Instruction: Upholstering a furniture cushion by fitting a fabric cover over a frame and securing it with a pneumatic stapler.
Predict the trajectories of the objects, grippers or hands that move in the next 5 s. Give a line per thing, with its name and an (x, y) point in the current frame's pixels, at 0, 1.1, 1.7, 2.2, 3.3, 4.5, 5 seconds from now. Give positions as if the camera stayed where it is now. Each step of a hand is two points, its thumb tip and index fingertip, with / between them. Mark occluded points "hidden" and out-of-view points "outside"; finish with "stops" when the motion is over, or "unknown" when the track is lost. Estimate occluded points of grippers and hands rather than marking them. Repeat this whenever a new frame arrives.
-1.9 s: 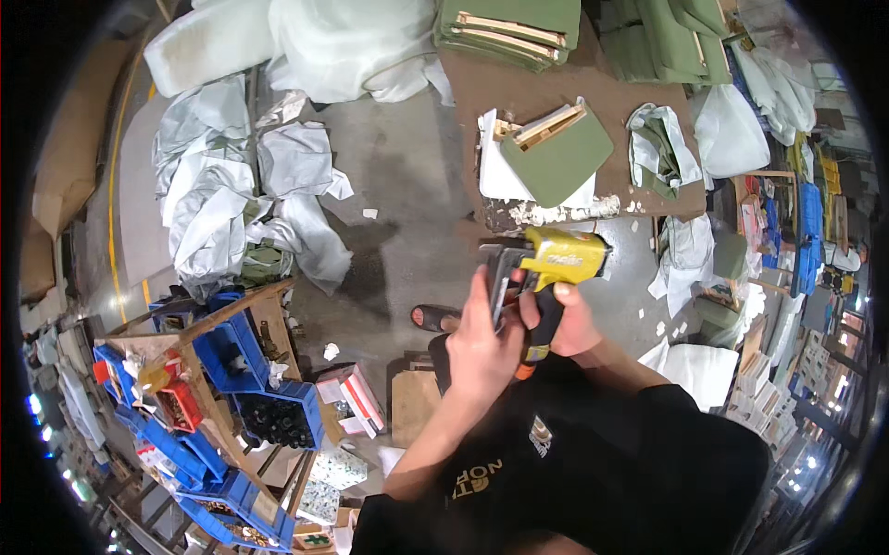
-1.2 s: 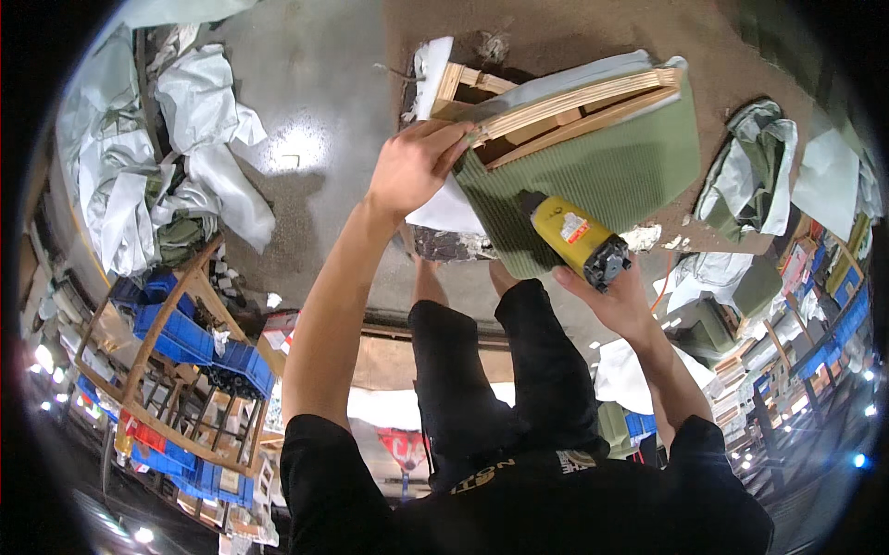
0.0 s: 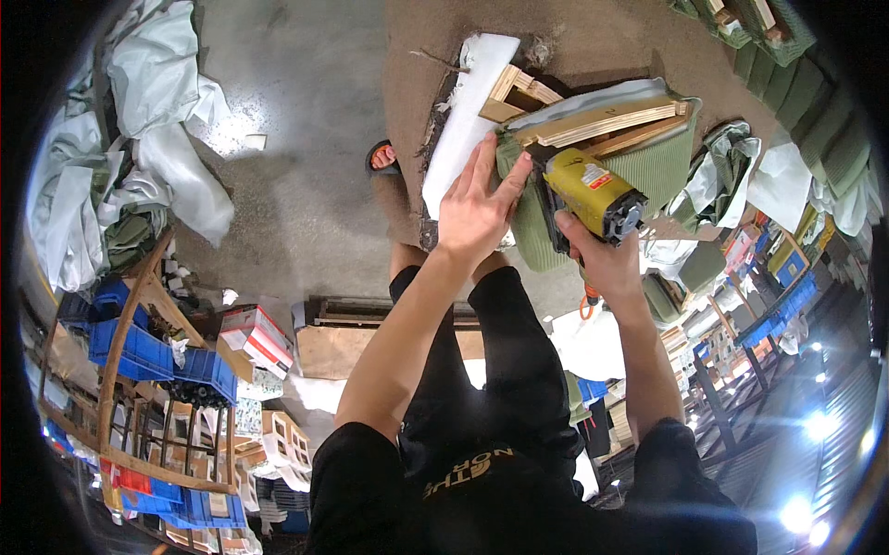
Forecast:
yellow pneumatic stapler: (589, 191) (709, 171) (688, 138) (706, 140) (683, 159) (658, 240) (640, 202)
green corduroy-covered cushion frame: (611, 164) (670, 166) (643, 160) (632, 162) (590, 176) (563, 277) (575, 266)
left hand: (509, 191)/(530, 157) (664, 92)/(629, 92) (652, 90)/(636, 91) (653, 129)/(666, 104) (496, 219)/(458, 220) (602, 235)/(562, 241) (615, 211)/(583, 197)
right hand: (561, 218)/(567, 205) (701, 188)/(702, 184) (679, 156)/(684, 148) (696, 152)/(691, 150) (674, 163)/(664, 157) (645, 248)/(634, 252) (618, 226)/(628, 205)

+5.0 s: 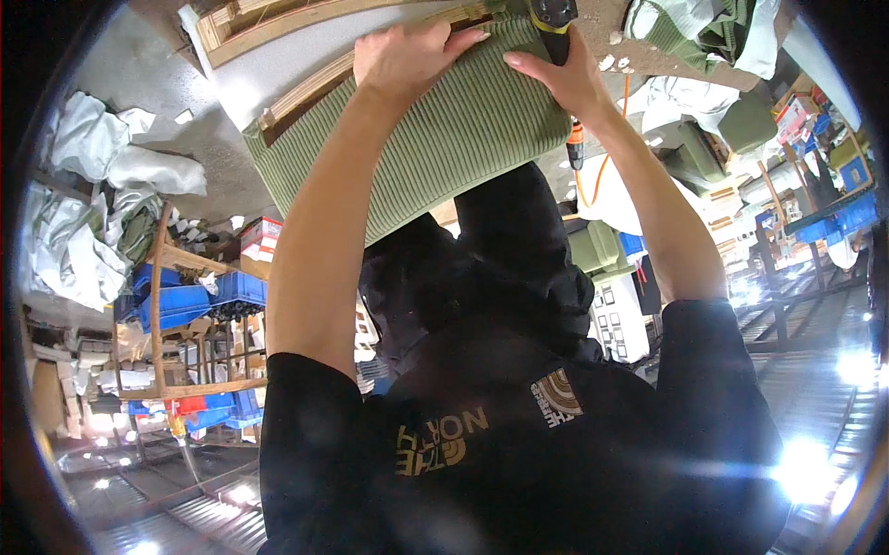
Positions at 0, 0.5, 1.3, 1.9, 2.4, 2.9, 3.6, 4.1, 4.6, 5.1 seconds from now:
yellow pneumatic stapler: (553, 19) (539, 22) (543, 22) (490, 39) (438, 54) (344, 101) (311, 112) (254, 152) (515, 10) (628, 6)
green corduroy-covered cushion frame: (424, 132) (419, 131) (392, 131) (378, 140) (392, 147) (369, 167) (385, 147) (413, 108) (367, 150) (369, 99)
left hand: (480, 43)/(431, 41) (480, 47)/(425, 47) (493, 33)/(454, 30) (468, 34)/(444, 37) (354, 69)/(350, 66) (319, 100)/(309, 83) (323, 64)/(315, 57) (291, 178)/(314, 161) (340, 221)/(308, 204) (230, 212)/(196, 197)
right hand: (511, 59)/(544, 27) (490, 44)/(544, 10) (535, 66)/(543, 86) (481, 88)/(499, 114) (428, 106)/(456, 118) (347, 150)/(380, 162) (317, 159)/(358, 173) (266, 191)/(309, 196) (485, 65)/(525, 78) (620, 43)/(628, 35)

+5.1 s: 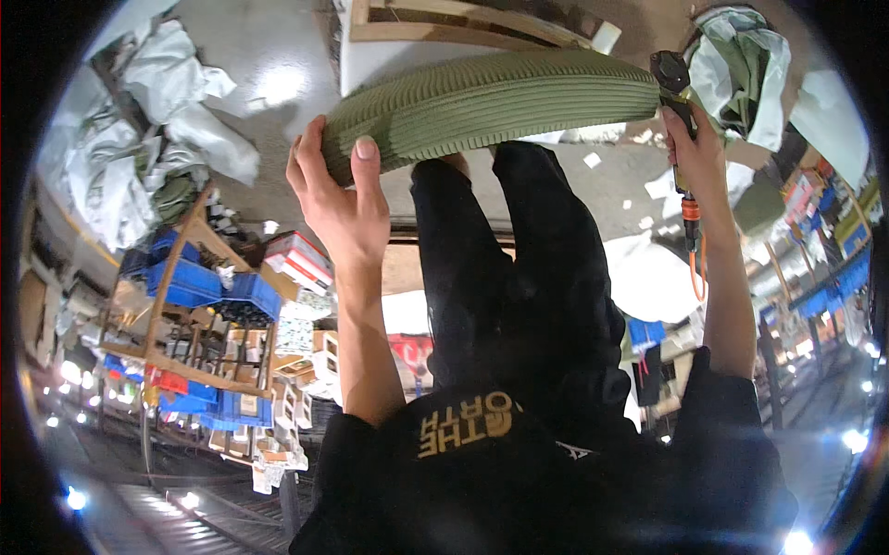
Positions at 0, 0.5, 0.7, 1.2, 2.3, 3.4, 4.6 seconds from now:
yellow pneumatic stapler: (672, 83) (662, 57) (654, 47) (632, 57) (632, 57) (632, 57) hidden
green corduroy-covered cushion frame: (489, 105) (471, 100) (466, 116) (486, 156) (516, 170) (520, 182) (477, 138)
left hand: (354, 140)/(317, 121) (248, 148)/(292, 120) (264, 164)/(296, 147) (356, 149)/(384, 151) (512, 214)/(512, 212) (523, 186)/(520, 157) (481, 164)/(449, 121)
right hand: (666, 111)/(670, 108) (649, 87)/(663, 81) (644, 80)/(654, 68) (610, 77)/(583, 84) (561, 219)/(549, 204) (552, 233)/(553, 228) outside/(513, 42)

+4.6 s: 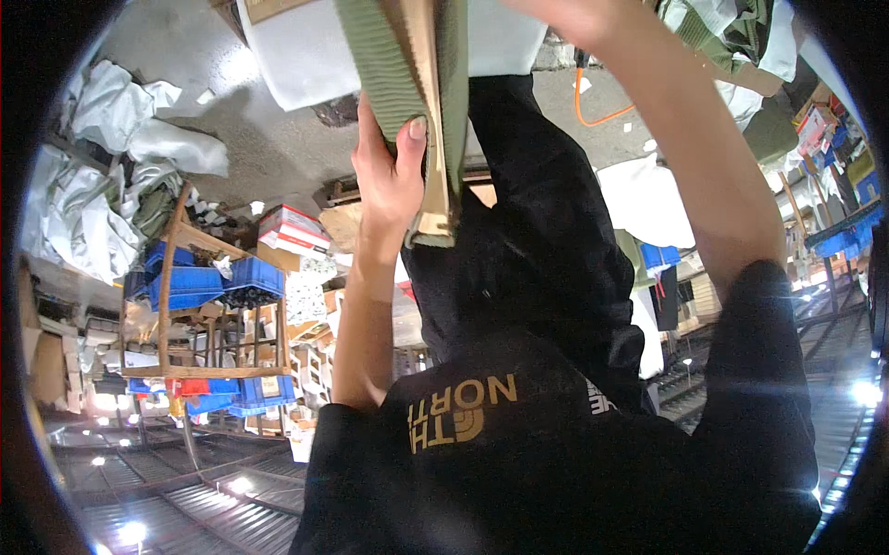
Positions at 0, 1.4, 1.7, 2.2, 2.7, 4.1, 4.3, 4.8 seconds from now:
yellow pneumatic stapler: hidden (601, 187) (585, 181) (603, 202) (572, 119) (576, 175) (573, 162) (568, 154)
green corduroy-covered cushion frame: (410, 90) (492, 70) (488, 65) (492, 80) (495, 114) (511, 142) (504, 129) (493, 112)
left hand: (419, 121)/(375, 78) (540, 128)/(440, 70) (532, 122)/(441, 61) (500, 163)/(451, 122) (445, 182)/(496, 159) (471, 182)/(459, 150) (480, 202)/(464, 155) (528, 232)/(494, 184)
right hand: outside (623, 211)/(629, 147) (617, 206)/(615, 143) (607, 232)/(615, 186) (537, 193)/(552, 178) (539, 273)/(546, 277) (536, 259)/(538, 255) (555, 244)/(545, 237)

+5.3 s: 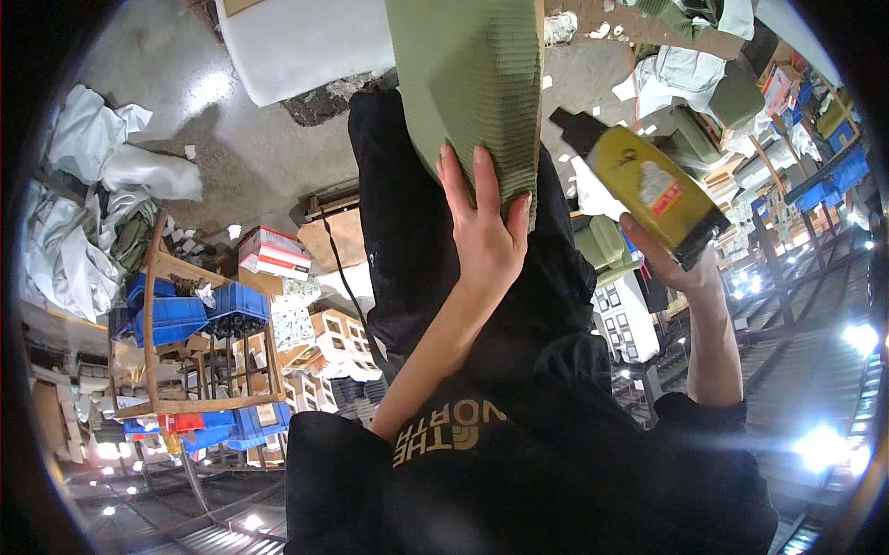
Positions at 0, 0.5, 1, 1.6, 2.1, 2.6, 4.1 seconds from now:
yellow pneumatic stapler: (646, 185) (607, 219) (592, 268) (648, 137) hidden hidden outside
green corduroy-covered cushion frame: (472, 83) (471, 96) (477, 110) (457, 39) (479, 24) (489, 17) (458, 24)
left hand: (517, 196)/(472, 149) (522, 204)/(486, 151) (526, 229)/(496, 158) (438, 104)/(403, 58) outside outside outside
right hand: (630, 219)/(639, 197) (607, 243)/(611, 191) (596, 288)/(598, 231) (624, 183)/(644, 143) outside outside outside

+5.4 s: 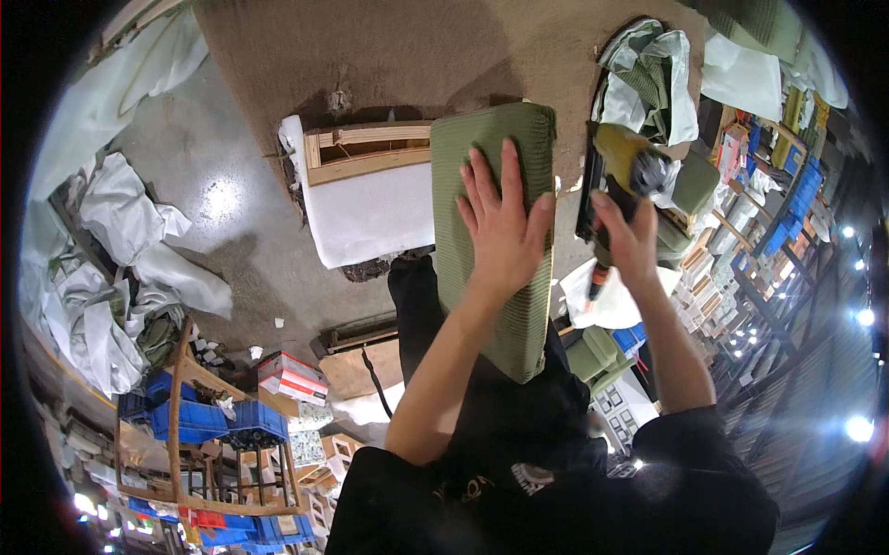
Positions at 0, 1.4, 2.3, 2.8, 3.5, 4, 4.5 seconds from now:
yellow pneumatic stapler: (624, 162) (625, 179) (621, 270) (581, 99) stops
green corduroy-covered cushion frame: (495, 229) (488, 234) (493, 228) (474, 235) (444, 200) (411, 241) (425, 228)
left hand: (551, 199)/(501, 145) (522, 220)/(500, 156) (524, 290)/(466, 230) (421, 230)/(456, 232) (432, 291)/(393, 259) (382, 311)/(326, 304) (324, 324)/(320, 303)
right hand: (589, 202)/(600, 189) (605, 229)/(605, 214) (614, 308)/(612, 280) (581, 118)/(592, 95) (423, 250)/(421, 239) (485, 164)/(475, 132) (507, 104)/(493, 108)

